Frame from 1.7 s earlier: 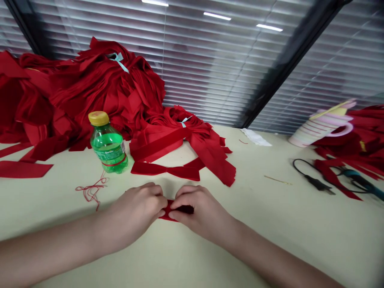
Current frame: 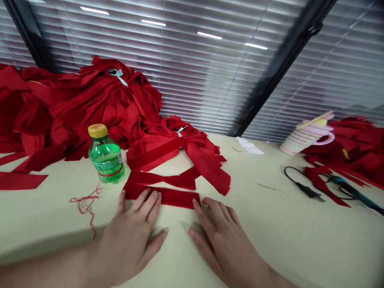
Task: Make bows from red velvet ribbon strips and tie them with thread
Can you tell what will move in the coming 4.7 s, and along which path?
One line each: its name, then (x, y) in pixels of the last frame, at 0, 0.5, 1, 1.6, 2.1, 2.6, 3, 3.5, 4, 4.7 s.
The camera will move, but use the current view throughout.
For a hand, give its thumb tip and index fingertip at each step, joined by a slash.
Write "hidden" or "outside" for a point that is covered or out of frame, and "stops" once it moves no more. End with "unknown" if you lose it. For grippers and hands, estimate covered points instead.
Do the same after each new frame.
left hand: (166, 231)/(163, 199) (166, 227)/(163, 197) (166, 227)/(164, 197) (167, 229)/(164, 197) (158, 199)/(163, 194) (146, 202)/(157, 200) (142, 202)/(155, 198) (137, 206)/(155, 193) (140, 205)/(157, 194) (162, 215)/(162, 199)
right hand: (193, 229)/(191, 202) (197, 222)/(192, 200) (196, 221)/(192, 200) (195, 221)/(191, 199) (186, 226)/(179, 210) (186, 228)/(178, 211) (185, 227)/(178, 211) (189, 223)/(186, 202) stops

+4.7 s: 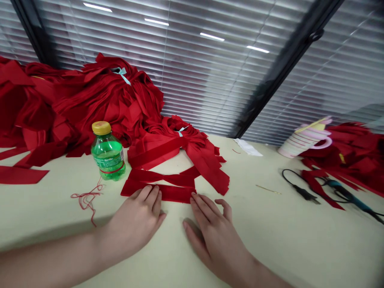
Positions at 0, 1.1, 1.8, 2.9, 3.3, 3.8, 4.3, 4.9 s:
left hand: (162, 213)/(162, 197) (160, 214)/(161, 205) (146, 201)/(156, 199) (152, 198)/(158, 200) (155, 195)/(160, 200) (154, 205)/(161, 204) (155, 197)/(165, 196) (160, 192)/(165, 199)
right hand: (188, 220)/(188, 201) (189, 219)/(192, 208) (190, 220)/(190, 204) (165, 200)/(162, 201) (165, 198)/(162, 199) (168, 196)/(163, 195) (169, 191)/(166, 196) (168, 192)/(163, 196)

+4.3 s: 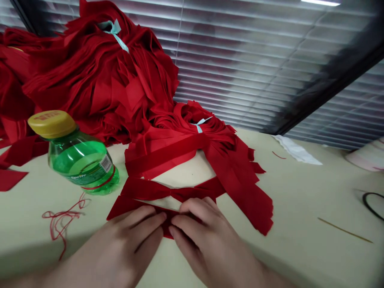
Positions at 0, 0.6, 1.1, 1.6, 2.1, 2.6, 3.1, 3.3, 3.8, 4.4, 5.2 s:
left hand: (153, 241)/(170, 230) (163, 227)/(170, 236) (158, 229)/(170, 235) (153, 228)/(169, 230) (155, 225)/(164, 235) (155, 224)/(166, 235) (152, 224)/(168, 231) (160, 225)/(168, 232) (153, 228)/(169, 236) (139, 232)/(165, 230) (150, 225)/(167, 239)

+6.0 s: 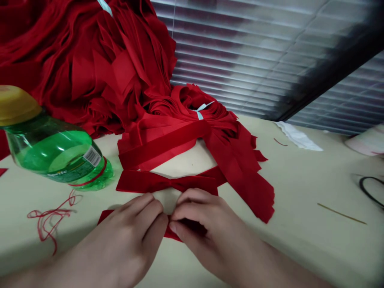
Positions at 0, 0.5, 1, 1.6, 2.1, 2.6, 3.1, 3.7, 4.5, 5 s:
red velvet ribbon strip: (169, 227) (168, 237) (167, 238) (167, 237) (160, 244) (162, 241) (160, 240) (168, 245) outside outside
left hand: (146, 229)/(165, 228) (152, 243)/(166, 241) (152, 238)/(165, 246) (151, 247)/(146, 254) (147, 231)/(144, 255) (149, 233)/(140, 251) (148, 231)/(139, 249) (146, 243)/(152, 265) outside outside
right hand: (176, 222)/(173, 231) (179, 229)/(177, 237) (173, 236)/(172, 243) (176, 232)/(177, 259) (175, 249)/(169, 263) (174, 240)/(171, 254) (176, 240)/(167, 257) (181, 239)/(182, 265) outside/(191, 239) outside/(183, 251)

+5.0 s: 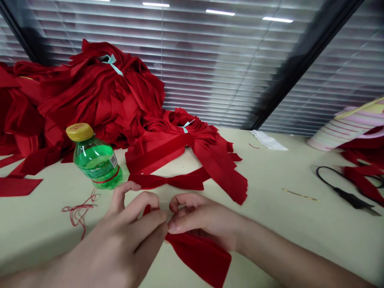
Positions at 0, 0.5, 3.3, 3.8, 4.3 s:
red velvet ribbon strip: (167, 232) (163, 225) hidden hidden (134, 217)
length of red thread: (79, 213) (79, 213) (233, 215) (272, 233) (341, 263)
left hand: (154, 230)/(163, 239) (154, 221)/(159, 234) unknown
right hand: (167, 232)/(175, 214) (174, 218)/(177, 235) (367, 249)/(345, 246) (338, 246)/(320, 254) (345, 251)/(302, 231)

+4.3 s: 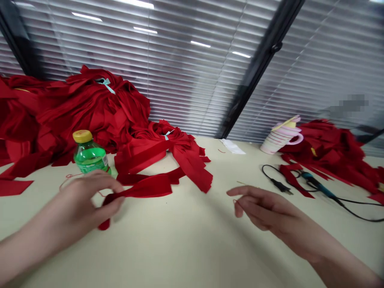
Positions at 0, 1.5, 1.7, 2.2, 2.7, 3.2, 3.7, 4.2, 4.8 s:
red velvet ribbon strip: (123, 194) (157, 175) (157, 175) (155, 166) (158, 168) (171, 197) (162, 178) (155, 172) (167, 193)
length of red thread: (235, 203) (168, 191) (169, 193) (162, 198) (162, 174) (172, 192) (162, 186) (159, 187) hidden
left hand: (132, 194)/(132, 196) (156, 176)/(160, 166) (156, 176)/(161, 165) (152, 167)/(157, 167) (159, 167)/(160, 169) (166, 196)/(171, 202) (154, 182)/(162, 184) (152, 173)/(158, 172) (168, 194)/(170, 196)
right hand: (239, 198)/(228, 196) (162, 178)/(160, 179) (161, 177)/(159, 178) (155, 178)/(156, 179) (164, 176)/(167, 179) (173, 190)/(174, 191) (165, 191)/(162, 201) (165, 192)/(166, 199) (167, 183)/(173, 187)

